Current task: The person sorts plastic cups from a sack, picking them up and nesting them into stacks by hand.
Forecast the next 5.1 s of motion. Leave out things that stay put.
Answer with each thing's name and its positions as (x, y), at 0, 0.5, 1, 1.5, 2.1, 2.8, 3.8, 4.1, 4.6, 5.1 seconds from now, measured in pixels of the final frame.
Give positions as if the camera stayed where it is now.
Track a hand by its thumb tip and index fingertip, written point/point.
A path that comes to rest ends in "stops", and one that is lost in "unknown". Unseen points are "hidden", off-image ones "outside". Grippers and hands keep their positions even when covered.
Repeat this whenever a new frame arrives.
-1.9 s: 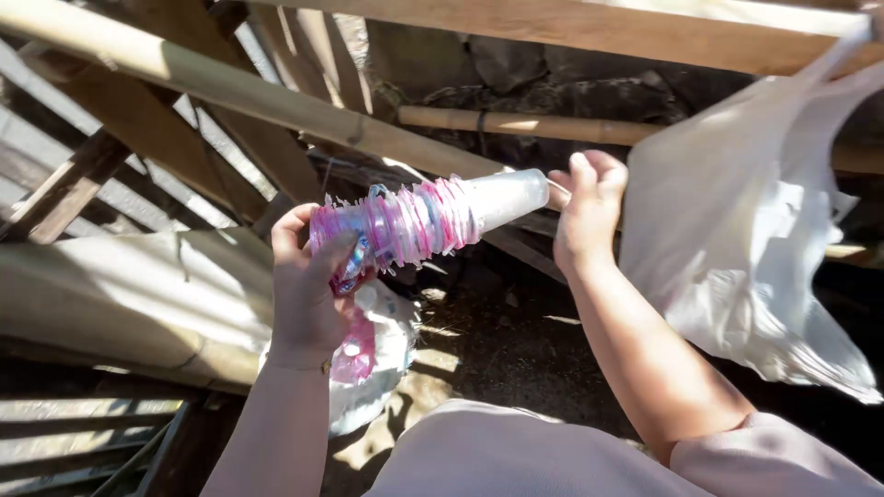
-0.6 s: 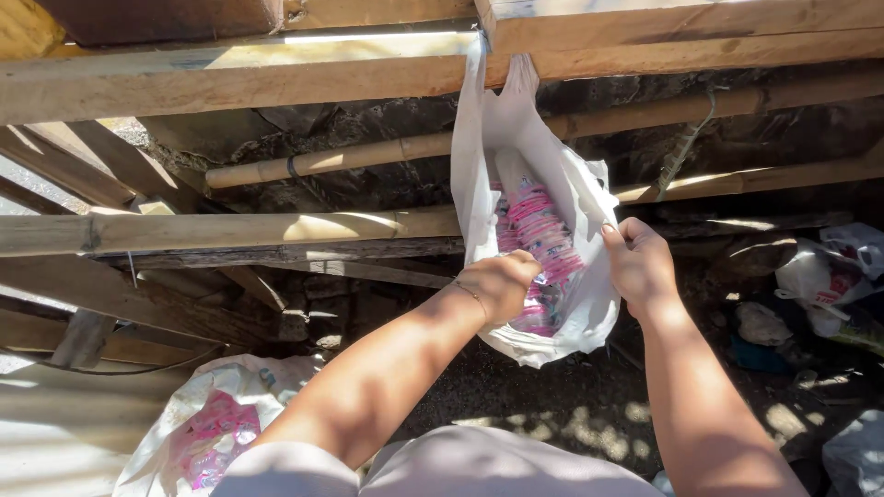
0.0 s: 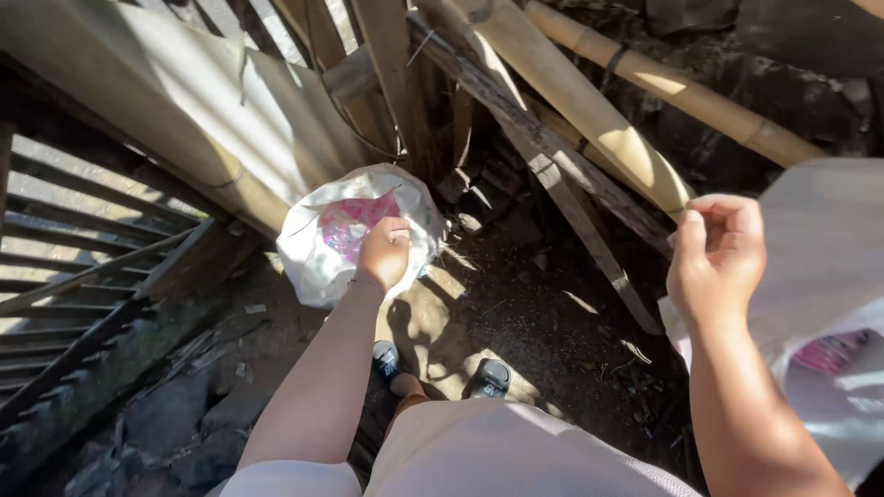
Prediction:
white woven sack: (356, 235) (356, 235) (356, 235) (356, 235) (375, 250) (364, 254) stops
left hand: (405, 237)/(409, 226) (317, 337)/(318, 330) (309, 298)/(302, 289) (327, 258)/(310, 249) (315, 250)/(305, 243) (334, 272)/(302, 269) (358, 229)/(357, 224) (379, 251)/(367, 243) (372, 241)/(358, 230) (373, 240)/(372, 238)
right hand: (688, 213)/(695, 211) (397, 267)/(397, 263) (375, 266)/(371, 250) (364, 218)/(354, 203) (373, 204)/(379, 200) (360, 193)/(358, 189) (367, 222)/(363, 224) (393, 237)/(385, 232) (362, 252)/(357, 227) (364, 247)/(367, 231)

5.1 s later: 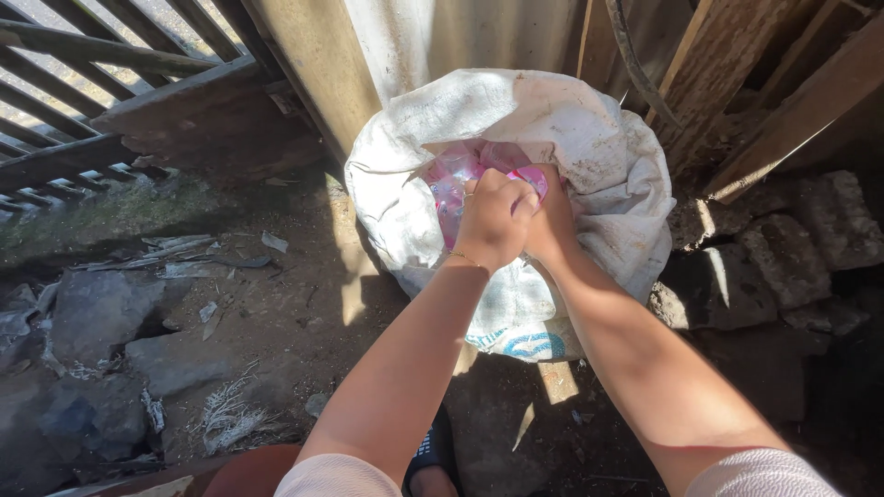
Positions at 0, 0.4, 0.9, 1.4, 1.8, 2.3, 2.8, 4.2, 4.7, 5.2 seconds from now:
clear plastic cup with pink rim: (526, 184) (521, 189) (510, 211) (501, 221) (524, 205) (456, 221) (425, 182) (427, 199) (442, 197) (499, 196)
clear plastic cup with pink rim: hidden hidden hidden hidden hidden (524, 246) (513, 214) (460, 197) (447, 206) (489, 202)
left hand: (531, 201)/(529, 197) (525, 201)/(505, 204) (496, 207)/(495, 195) (478, 173)/(474, 182) (507, 175)/(495, 172) (438, 190)/(454, 185) (441, 192)/(412, 148) (433, 183)/(402, 189) (407, 164)/(432, 173) (458, 220)/(464, 196)
right hand: (497, 202)/(524, 175) (509, 195)/(533, 166) (483, 235)/(507, 183) (490, 223)/(512, 193) (502, 222)/(541, 177) (513, 264)/(540, 232) (527, 228)/(544, 197) (456, 229)/(471, 195) (482, 216)/(464, 207) (518, 162)/(489, 170)

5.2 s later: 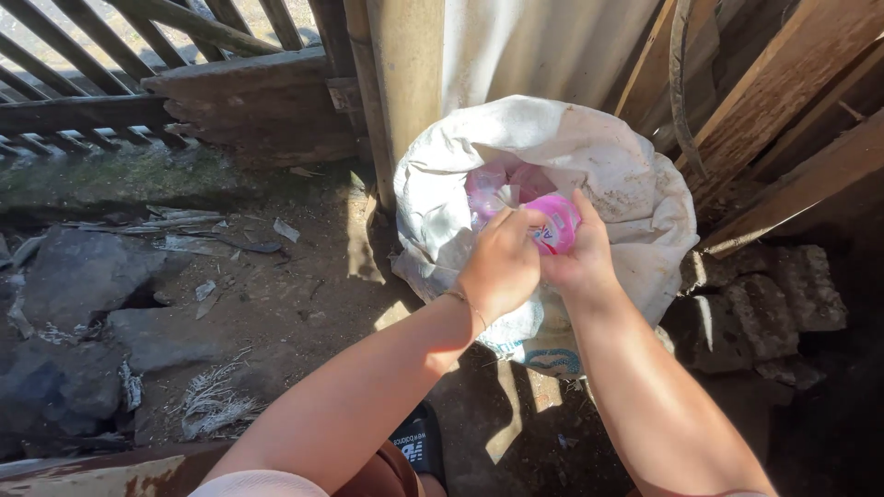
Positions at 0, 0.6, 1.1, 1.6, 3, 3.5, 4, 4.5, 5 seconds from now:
clear plastic cup with pink rim: (552, 221) (556, 186) (579, 161) (582, 157) (568, 168) (601, 178) (576, 191) (567, 207) (578, 205)
clear plastic cup with pink rim: (550, 225) (554, 188) (575, 163) (579, 158) (556, 177) (599, 179) (571, 196) (561, 211) (575, 217)
clear plastic cup with pink rim: hidden hidden hidden hidden hidden hidden (496, 169) (494, 175) (524, 161)
left hand: (524, 238)/(534, 215) (536, 223)/(562, 196) (585, 184)/(577, 155) (563, 149)/(562, 135) (569, 209)/(580, 186) (568, 193)/(590, 187) (498, 205)/(494, 179) (497, 221)/(491, 201) (525, 127)/(510, 134)
right hand: (578, 191)/(547, 194) (560, 163)/(554, 169) (588, 132)/(571, 137) (594, 130)/(571, 132) (560, 160)/(545, 168) (620, 147)/(608, 149) (598, 152)/(594, 154) (585, 167)/(580, 172) (578, 180)/(562, 171)

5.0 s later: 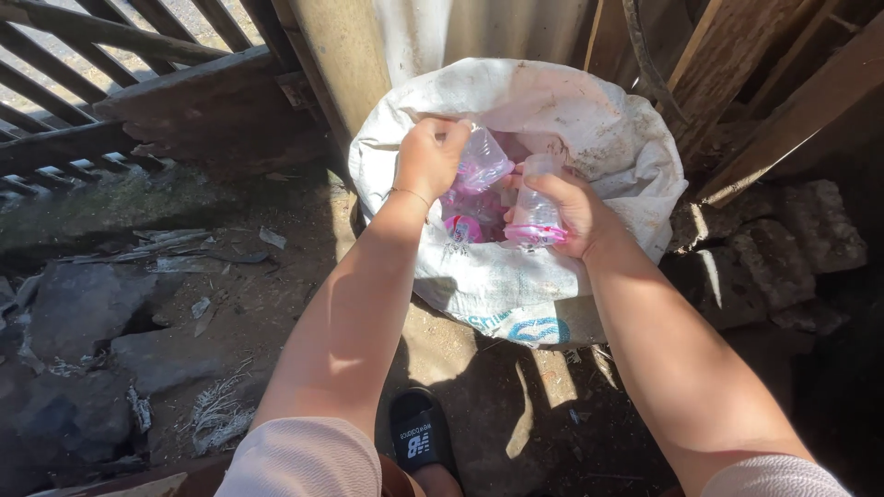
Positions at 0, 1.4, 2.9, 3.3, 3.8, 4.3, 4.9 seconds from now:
clear plastic cup with pink rim: (537, 204) hidden (527, 238) (516, 236) (532, 238) (537, 237) hidden
clear plastic cup with pink rim: (536, 218) hidden (527, 243) (516, 243) (534, 247) (539, 246) hidden
clear plastic cup with pink rim: (479, 160) (477, 161) (485, 161) (506, 137) (480, 136) (520, 158) (510, 155)
left hand: (471, 126)/(460, 133) (492, 151)/(455, 141) (464, 169)/(471, 149) (487, 164)/(474, 146) (464, 162)/(450, 85) (541, 192)/(513, 117) (523, 203)/(491, 149)
right hand: (532, 179)/(517, 168) (479, 173)/(495, 151) (501, 175)/(505, 175) (498, 167)/(498, 181) (495, 185)/(491, 179) (540, 139)/(501, 150) (510, 169)/(496, 179)

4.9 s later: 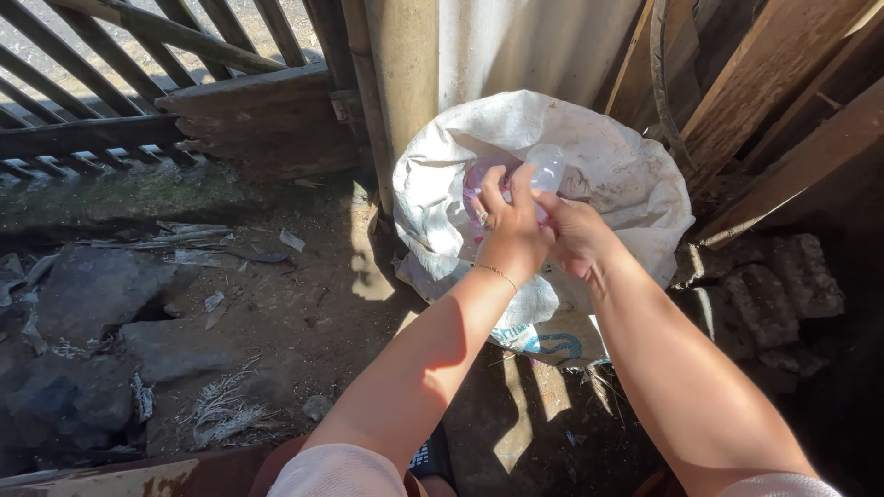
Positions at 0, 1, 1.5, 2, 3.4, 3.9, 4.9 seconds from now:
clear plastic cup with pink rim: hidden (470, 189) (454, 203) (491, 214) (460, 194) (462, 195) (476, 200)
clear plastic cup with blue label: hidden (506, 222) (511, 220) (521, 195) (513, 207) (502, 218) (519, 193)
left hand: (550, 222)/(525, 170) (499, 194)/(470, 160) (464, 198)/(433, 189) (501, 222)/(474, 200) (497, 209)/(492, 203) (464, 189)/(464, 187) (487, 193)/(473, 189)
right hand: (540, 190)/(523, 199) (507, 219)/(514, 228) (522, 192)/(508, 198) (532, 157)/(512, 171) (527, 184)/(555, 180) (520, 213)/(530, 222) (506, 221)/(509, 213)

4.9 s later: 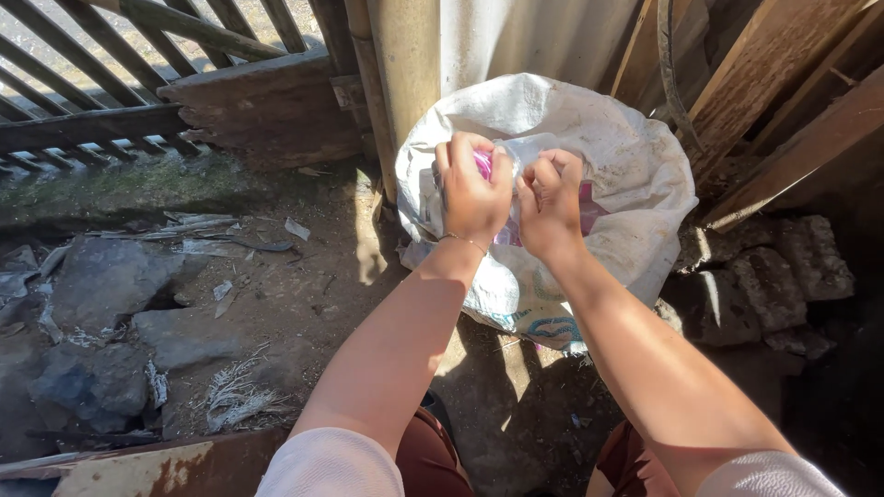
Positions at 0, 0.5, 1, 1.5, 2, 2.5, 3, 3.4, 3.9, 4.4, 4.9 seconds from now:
clear plastic cup with pink rim: (489, 163) (520, 156) (497, 141) hidden hidden hidden hidden hidden hidden hidden (498, 182)
clear plastic cup with blue label: (532, 159) (550, 139) hidden hidden hidden hidden hidden hidden hidden hidden hidden
clear plastic cup with pink rim: hidden hidden hidden (516, 213) (513, 178) (522, 194) (536, 178) (535, 182) (519, 184) (532, 179) (595, 149)
left hand: (500, 156)/(486, 152) (539, 153)/(507, 141) (532, 162)/(507, 112) (488, 208)/(495, 198) (511, 209)/(500, 194) (518, 207)/(518, 199) (519, 177)/(513, 175) (527, 179)/(519, 173) (507, 182)/(507, 181) (492, 149)/(491, 154) (503, 175)/(490, 182)
right hand: (518, 188)/(522, 179) (534, 134)/(521, 141) (567, 159)/(533, 168) (514, 241)/(522, 229) (528, 193)/(519, 201) (532, 167)/(519, 170) (531, 167)/(523, 167) (543, 161)/(540, 161) (522, 182)/(531, 180) (552, 179)/(558, 190) (616, 148)/(614, 160)

